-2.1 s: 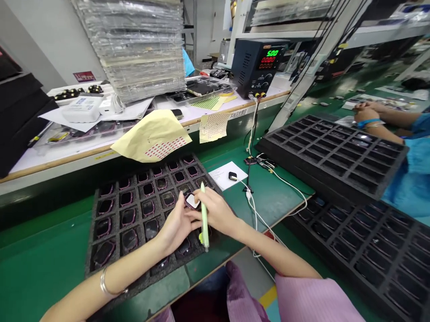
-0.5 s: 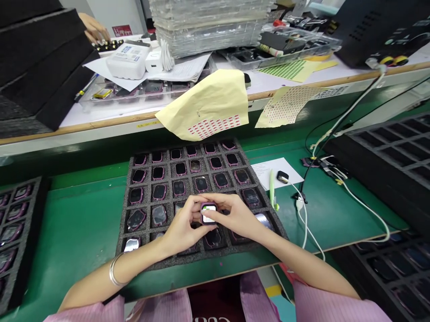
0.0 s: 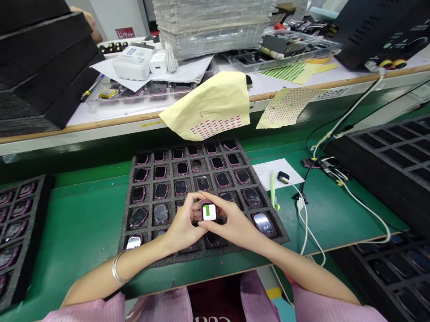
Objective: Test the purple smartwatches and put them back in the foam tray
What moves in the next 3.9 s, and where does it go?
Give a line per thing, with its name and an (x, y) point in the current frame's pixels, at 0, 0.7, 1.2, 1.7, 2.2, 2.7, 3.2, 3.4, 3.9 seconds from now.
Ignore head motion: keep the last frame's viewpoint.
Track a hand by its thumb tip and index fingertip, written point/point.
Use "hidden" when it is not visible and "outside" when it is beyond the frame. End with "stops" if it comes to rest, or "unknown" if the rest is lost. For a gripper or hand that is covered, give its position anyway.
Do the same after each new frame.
purple smartwatch: (209, 212) (209, 214) (210, 212) (208, 213) (209, 216) (210, 218) (210, 223) (209, 220) (212, 220)
left hand: (213, 223)/(207, 201) (215, 226)/(208, 206) (213, 227)/(207, 206) (213, 224)/(204, 204) (215, 230)/(205, 207) (215, 233)/(207, 209) (215, 235)/(208, 212) (216, 235)/(208, 210) (218, 234)/(206, 207)
right hand: (203, 219)/(197, 191) (202, 208)/(196, 203) (203, 216)/(196, 200) (202, 222)/(197, 192) (203, 211)/(196, 197) (206, 209)/(198, 200) (208, 217)/(199, 204) (208, 209)/(197, 204) (211, 208)/(202, 205)

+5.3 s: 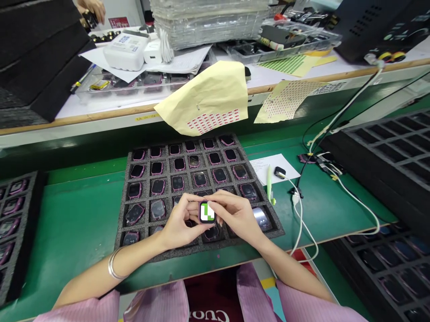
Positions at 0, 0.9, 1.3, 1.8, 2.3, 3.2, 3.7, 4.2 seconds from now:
purple smartwatch: (207, 212) (208, 214) (207, 211) (208, 212) (210, 218) (206, 203) (188, 205) (190, 210)
right hand: (210, 205)/(203, 200) (208, 218)/(204, 204) (202, 214)/(199, 199) (202, 217)/(198, 199) (209, 212)/(203, 204) (207, 201)/(203, 186) (185, 209)/(184, 192) (186, 216)/(186, 193)

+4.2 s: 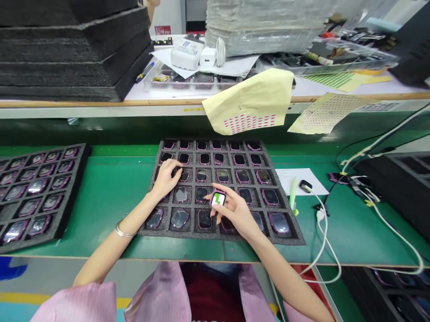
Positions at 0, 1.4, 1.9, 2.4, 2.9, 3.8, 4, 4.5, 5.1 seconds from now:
purple smartwatch: (218, 199) (227, 206) (228, 206) (227, 208) (226, 208) (218, 208) stops
left hand: (180, 168)/(184, 167) (203, 212)/(209, 202) (213, 168)/(208, 147) (231, 143)/(228, 136) (230, 143)/(227, 136) (233, 142)/(234, 136) (232, 141)/(232, 133) (235, 142)/(233, 136) (219, 213)/(213, 203)
right hand: (213, 204)/(213, 184) (219, 202)/(218, 198) (223, 199)/(219, 196) (226, 200)/(219, 194) (225, 201)/(218, 193) (238, 139)/(235, 134) (229, 132)/(226, 131) (234, 123)/(234, 131) (232, 193)/(232, 183)

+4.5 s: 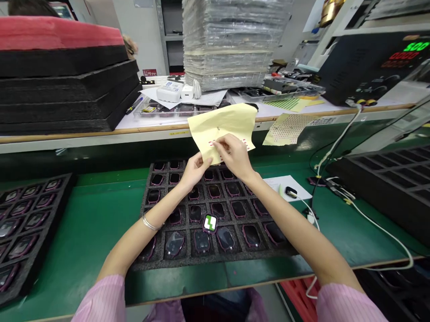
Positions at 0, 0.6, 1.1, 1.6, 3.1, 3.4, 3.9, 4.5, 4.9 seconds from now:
small red sticker: hidden hidden (214, 212) hidden (206, 220) (208, 218) (210, 220) (209, 221) (208, 223)
left hand: (217, 157)/(216, 152) (213, 231)/(206, 221) (210, 226)/(213, 209) (211, 229)/(208, 200) (213, 232)/(207, 199) (215, 234)/(208, 202) (221, 239)/(211, 205) (215, 222)/(220, 214) (220, 235)/(219, 211)
right hand: (214, 142)/(215, 148) (222, 206)/(221, 197) (218, 211)/(218, 214) (210, 215)/(212, 217) (207, 222)/(205, 211) (208, 221)/(204, 209) (210, 214)/(205, 210) (215, 214)/(207, 214) (215, 215)/(207, 217)

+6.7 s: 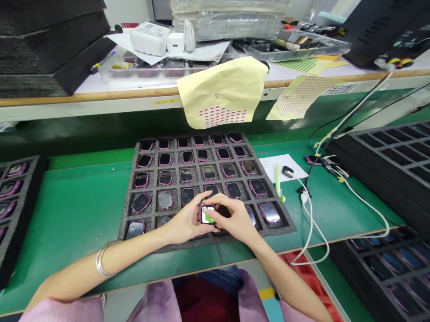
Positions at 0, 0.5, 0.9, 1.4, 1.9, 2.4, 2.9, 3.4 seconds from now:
purple smartwatch: (208, 215) (208, 218) (203, 208) (203, 210) (203, 210) (202, 213) (203, 214) (198, 210)
light green pen: (278, 181) (278, 181) (278, 181) (278, 181) (278, 181) (279, 177) (296, 179) (260, 208)
small red sticker: (204, 211) (204, 213) (200, 204) (200, 205) (200, 205) (200, 207) (202, 209) (199, 204)
left hand: (218, 230)/(214, 193) (219, 232)/(218, 197) (214, 211)/(213, 193) (216, 214)/(214, 194) (220, 225)/(212, 195) (220, 224)/(212, 198) (219, 224)/(215, 202) (199, 218)/(204, 202)
right hand: (206, 210)/(202, 204) (206, 208)/(203, 209) (215, 202)/(202, 196) (217, 201)/(201, 198) (235, 190)/(226, 182) (275, 177)/(276, 165) (296, 169)/(286, 151) (224, 197)/(218, 186)

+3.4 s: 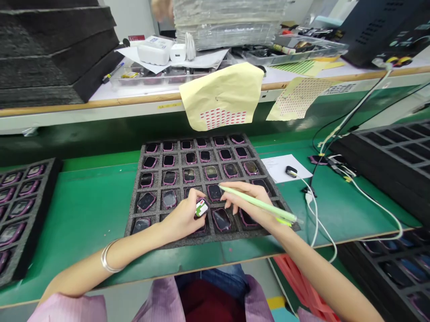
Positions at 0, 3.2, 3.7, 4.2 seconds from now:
light green pen: (259, 204) (284, 180) stops
purple smartwatch: (141, 225) (141, 225) (139, 234) hidden
black watch charger with white cable: (291, 171) (291, 171) (291, 171) (309, 175)
left hand: (202, 217)/(206, 200) outside (146, 234)/(143, 220) unknown
right hand: (225, 195)/(219, 185) (291, 175)/(290, 157) (249, 190)/(245, 183) (329, 192)/(325, 198)

